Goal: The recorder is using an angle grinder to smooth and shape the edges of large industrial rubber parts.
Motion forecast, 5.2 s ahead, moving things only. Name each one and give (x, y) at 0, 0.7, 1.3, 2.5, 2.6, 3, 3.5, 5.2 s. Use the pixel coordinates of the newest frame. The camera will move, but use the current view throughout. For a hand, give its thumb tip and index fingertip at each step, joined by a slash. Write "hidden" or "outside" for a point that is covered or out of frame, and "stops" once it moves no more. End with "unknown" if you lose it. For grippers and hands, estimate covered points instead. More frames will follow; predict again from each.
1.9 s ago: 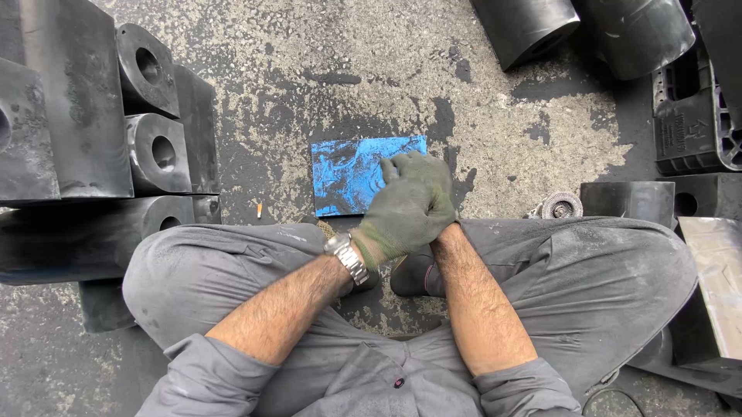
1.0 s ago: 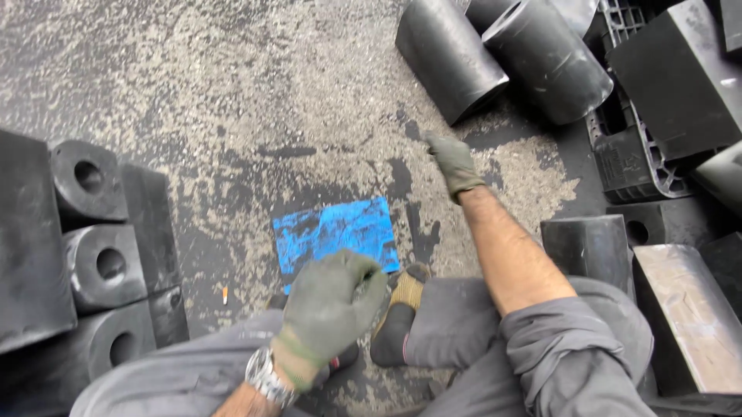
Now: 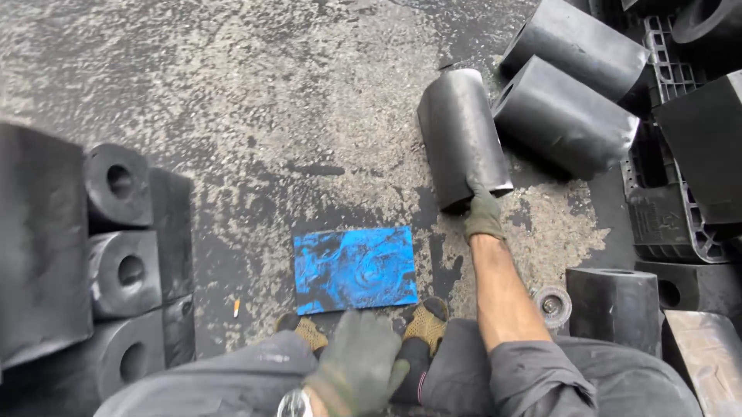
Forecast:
black D-shaped rubber block with bore hole: (464, 139) (488, 366) (512, 350) (395, 407) (397, 394) (403, 349) (432, 356) (402, 347)
left hand: (405, 369)/(385, 353) (385, 318)/(363, 308) (385, 320)/(361, 309) (366, 295)/(366, 277) (400, 308)/(351, 273) (409, 296)/(368, 233) (410, 293)/(393, 245) outside
right hand: (471, 173)/(475, 185) (460, 254)/(497, 244) (466, 255)/(503, 251) (409, 293)/(404, 240) (405, 285)/(410, 240) (432, 268)/(469, 263) (598, 304)/(586, 289) unknown

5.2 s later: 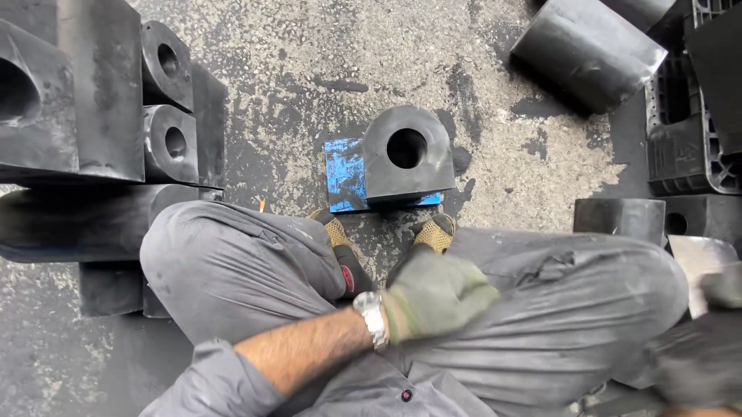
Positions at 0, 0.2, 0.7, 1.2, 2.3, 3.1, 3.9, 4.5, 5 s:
teal angle grinder with green disc: hidden (606, 257) (517, 255) (500, 264) (463, 285) (474, 278) (466, 285) (487, 282) (482, 276)
left hand: (489, 298)/(478, 281) (522, 353)/(515, 338) (489, 384)/(459, 318) (477, 383)/(436, 331) (390, 149)/(375, 151) (381, 146)/(376, 147) stops

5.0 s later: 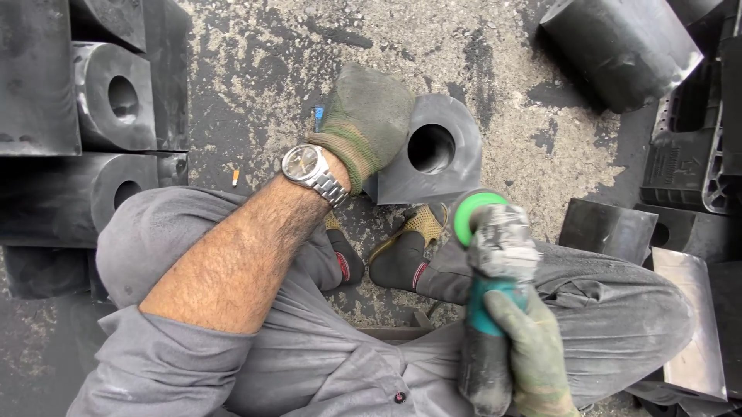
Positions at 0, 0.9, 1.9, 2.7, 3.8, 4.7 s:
teal angle grinder with green disc: (496, 294) (427, 293) (425, 298) (472, 276) (486, 271) (450, 300)
right hand: (490, 298)/(482, 282) (419, 304)/(419, 281) (419, 306)/(422, 284) (463, 277)/(459, 264) (484, 272)/(472, 262) (446, 302)/(441, 278)

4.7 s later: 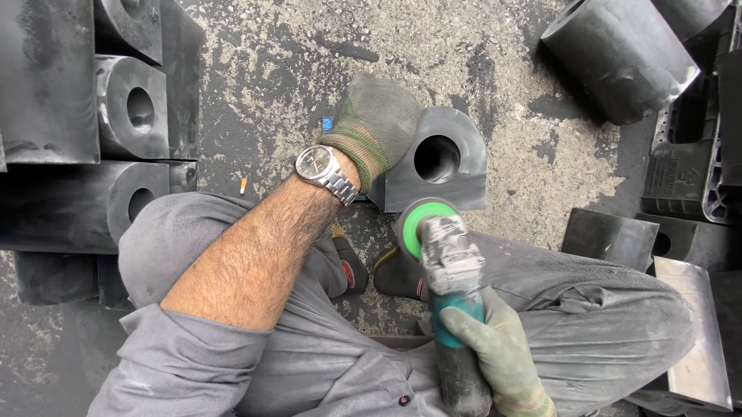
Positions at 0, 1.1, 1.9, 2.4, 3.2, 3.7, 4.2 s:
black D-shaped rubber block with bore hole: (435, 161) (431, 158) (421, 180) stops
teal angle grinder with green disc: (456, 306) (507, 314) (489, 300) (489, 287) (445, 319) (453, 326) (463, 326)
left hand: (403, 126)/(392, 134) (413, 147)/(402, 114) (395, 154)/(402, 137) (390, 151)/(400, 139) (391, 158)/(400, 142) stops
right hand: (452, 307)/(446, 284) (507, 321)/(493, 301) (483, 303)/(476, 284) (481, 292)/(473, 277) (441, 331)/(440, 298) (449, 338)/(447, 304) (458, 339)/(456, 309)

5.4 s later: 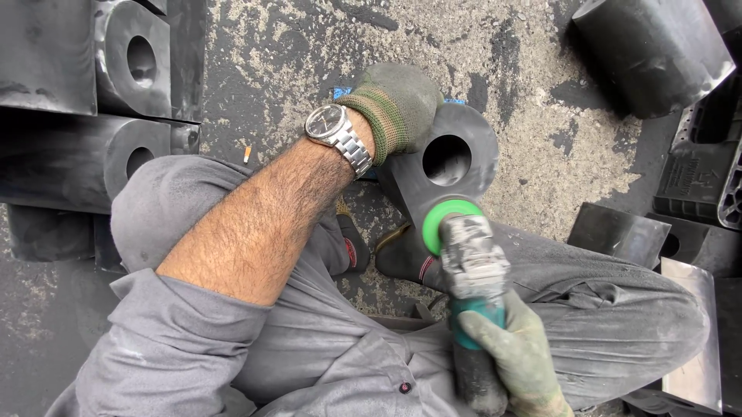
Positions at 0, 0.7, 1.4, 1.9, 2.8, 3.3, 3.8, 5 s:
black D-shaped rubber block with bore hole: (443, 162) (443, 160) (440, 158) (438, 158) (428, 151) (429, 167) stops
teal angle grinder with green disc: (475, 307) (494, 302) (462, 303) (461, 299) (495, 309) (449, 316) (470, 302) (446, 319)
left hand: (413, 130)/(413, 117) (414, 135)/(412, 117) (415, 144)/(409, 122) (415, 146)/(404, 127) (423, 128)/(451, 102) (437, 149)/(476, 130) (417, 153)/(403, 112) (420, 152)/(406, 117)
right hand: (467, 316)/(466, 289) (485, 310)/(481, 288) (453, 315)/(453, 284) (458, 308)/(459, 282) (493, 311)/(472, 293) (438, 321)/(430, 302) (465, 301)/(450, 296) (439, 320)/(430, 302)

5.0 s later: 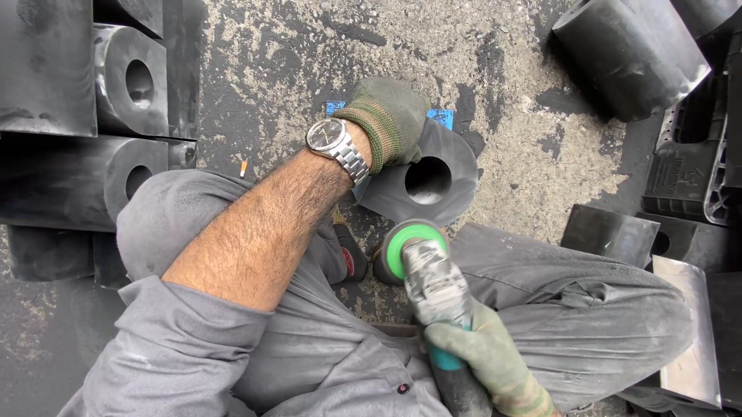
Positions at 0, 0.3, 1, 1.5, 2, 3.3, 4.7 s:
teal angle grinder with green disc: (443, 324) (481, 301) (446, 324) (453, 327) (462, 323) (500, 275) (460, 303)
left hand: (410, 162)/(395, 128) (409, 158)/(393, 126) (412, 158)/(395, 123) (409, 163)/(390, 133) (409, 164)/(392, 134) (410, 136)/(407, 117) (416, 166)/(462, 123)
right hand: (435, 326)/(426, 308) (477, 300)/(459, 296) (441, 327)/(431, 315) (449, 329)/(438, 320) (459, 324)/(447, 315) (503, 268)/(480, 267) (451, 303)/(441, 294)

